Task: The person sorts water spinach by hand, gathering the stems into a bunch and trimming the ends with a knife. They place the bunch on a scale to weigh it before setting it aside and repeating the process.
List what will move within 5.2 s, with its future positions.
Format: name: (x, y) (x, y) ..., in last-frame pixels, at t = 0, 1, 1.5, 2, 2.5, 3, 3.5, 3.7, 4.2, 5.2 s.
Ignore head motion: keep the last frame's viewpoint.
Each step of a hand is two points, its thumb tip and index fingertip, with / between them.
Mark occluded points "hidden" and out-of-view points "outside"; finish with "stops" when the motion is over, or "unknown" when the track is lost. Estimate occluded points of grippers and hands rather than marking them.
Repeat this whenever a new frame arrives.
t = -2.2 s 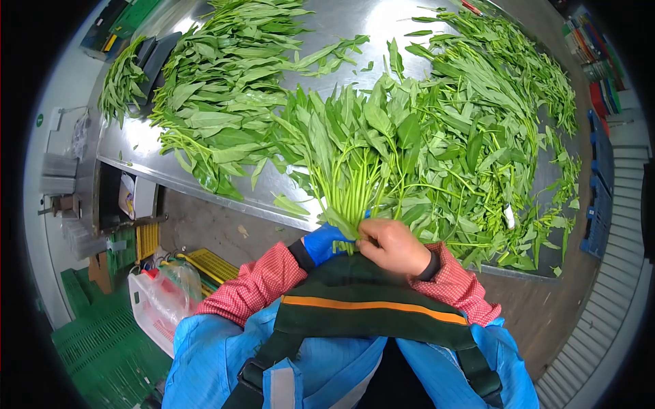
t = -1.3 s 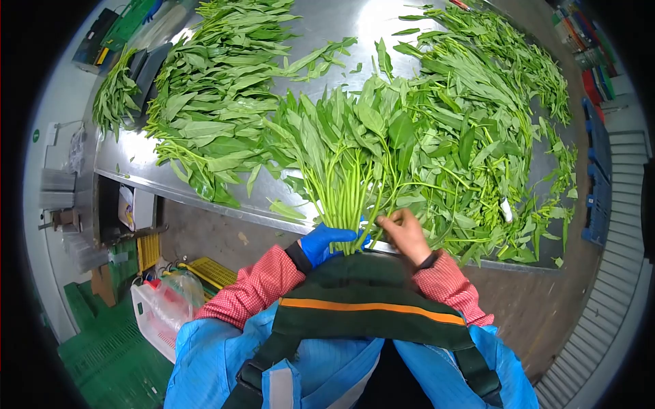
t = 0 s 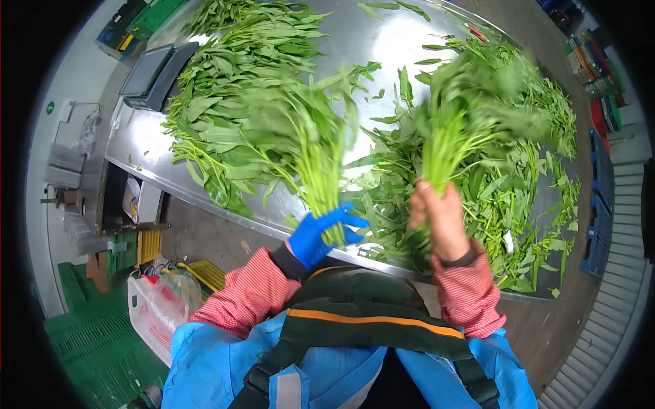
bunch of water spinach: (312, 158) (371, 187) (320, 157) (264, 7) (364, 58) outside (379, 29) stops
bunch of water spinach: (498, 121) (498, 121) (498, 121) (498, 121) (498, 121) (498, 121) (498, 121) (498, 121) (511, 133) (504, 129)
left hand: (340, 207)/(352, 207) (290, 188)/(296, 171) (255, 165)/(256, 149) (268, 54)/(268, 47) (343, 91)/(349, 86) (337, 3)/outside (367, 61)/(374, 29) (412, 133)/(412, 95) (438, 205)/(438, 173) unknown
right hand: (422, 180)/(422, 185) (378, 182)/(369, 182) (357, 176)/(347, 166) (350, 200)/(340, 197) (372, 170)/(364, 168) (355, 167)/(350, 167) (403, 168)/(398, 165) (464, 172)/(460, 167) (531, 169)/(540, 162) (530, 170)/(537, 159)

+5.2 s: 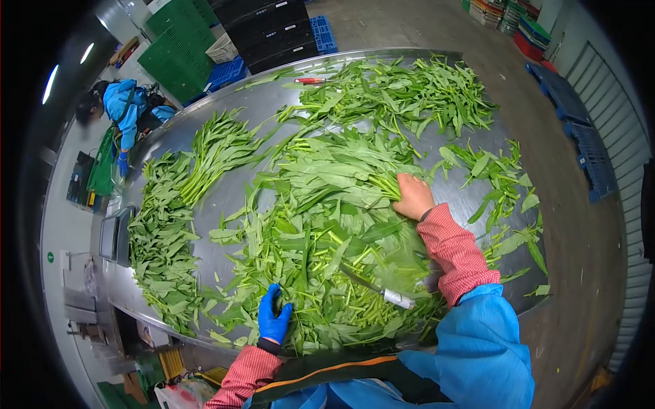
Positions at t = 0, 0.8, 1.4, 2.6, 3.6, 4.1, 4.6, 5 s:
bunch of water spinach: (348, 176) (352, 161) (457, 190) (445, 252) (285, 288) (301, 304) (292, 311) (232, 259)
knife with white handle: (381, 290) (381, 290) (381, 290) (381, 290) (387, 291) (369, 314) (383, 306) (419, 308)
right hand: (400, 200)/(401, 181) (404, 174)/(407, 152) (453, 227)/(445, 226) (441, 297)/(428, 294) (398, 304)/(400, 300) (363, 341)/(372, 328) (375, 327)/(380, 323) (405, 323)/(416, 313)

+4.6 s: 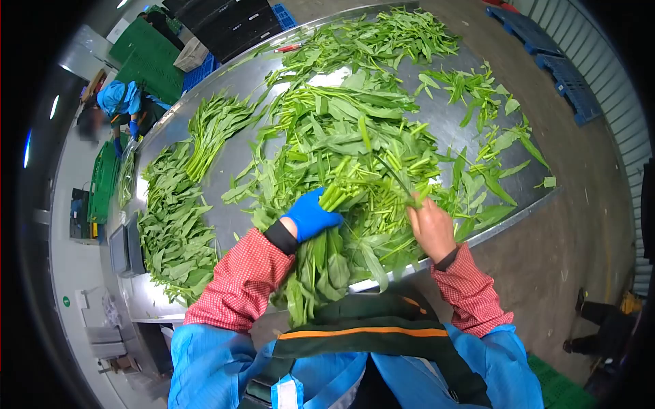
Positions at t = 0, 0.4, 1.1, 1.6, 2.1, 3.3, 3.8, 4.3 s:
bunch of water spinach: (319, 235) (250, 193) (288, 208) (294, 200) (268, 207) (247, 226) (246, 233) (247, 247)
knife with white handle: (407, 192) (441, 198) (431, 195) stops
left hand: (342, 220)/(339, 203) (300, 186)/(299, 160) (271, 156)/(269, 143) (321, 244)/(273, 211) (256, 245)/(234, 215) (233, 264)/(217, 237) (232, 264)/(216, 242) (241, 281)/(238, 261)
right hand: (406, 210)/(410, 201) (433, 211)/(440, 198) (288, 226)/(284, 207) (297, 220)/(288, 208) (344, 167)/(316, 178) (346, 147)/(341, 146) (347, 165)/(342, 163) (339, 145)/(327, 139)

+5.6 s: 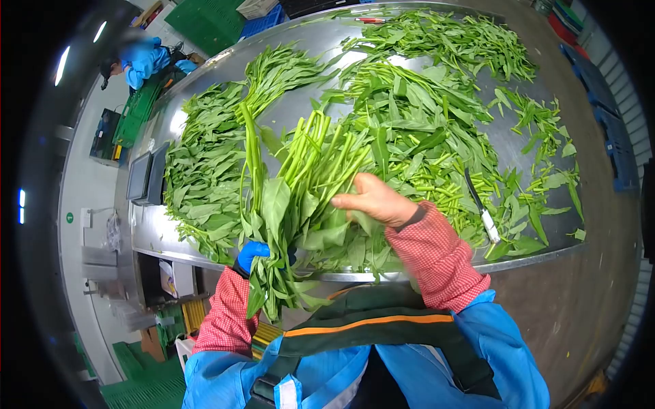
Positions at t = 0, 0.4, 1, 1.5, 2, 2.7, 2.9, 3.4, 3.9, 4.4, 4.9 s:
bunch of water spinach: (292, 199) (281, 206) (293, 207) (302, 211) (306, 185) (314, 195) (304, 193) (307, 194) (312, 209) (323, 211) (321, 207)
left hand: (263, 253)/(282, 245) (260, 257)/(273, 244) (267, 258)/(277, 251) (287, 260)/(293, 225) (273, 228)/(265, 194) (281, 221)/(278, 191) (269, 229)/(268, 197) (275, 227)/(267, 197) (279, 238)/(281, 214) (277, 229)/(296, 210) (276, 221)/(293, 203)
right hand: (338, 196)/(332, 184) (410, 150)/(409, 148) (357, 158)/(358, 148) (350, 177)/(345, 137) (397, 142)/(389, 143) (354, 162)/(362, 151) (423, 130)/(415, 135) (416, 156)/(413, 156) (421, 160)/(420, 159) (379, 184)/(380, 180) (366, 210)/(372, 206)

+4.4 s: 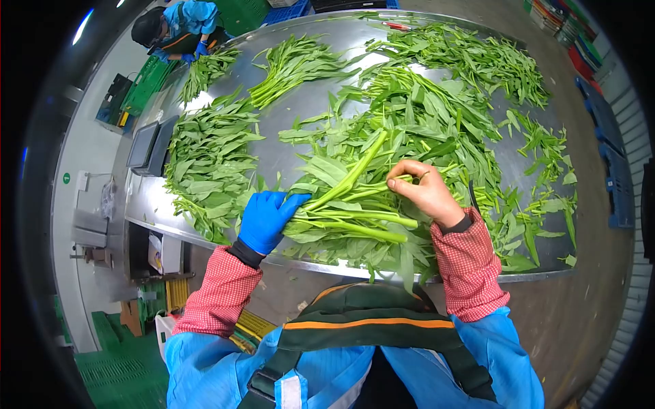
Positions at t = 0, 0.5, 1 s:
left hand: (284, 211)/(307, 195) (283, 203)/(304, 187) (297, 212)/(300, 181)
right hand: (392, 180)/(393, 177) (378, 203)/(383, 200) (397, 175)/(400, 149)

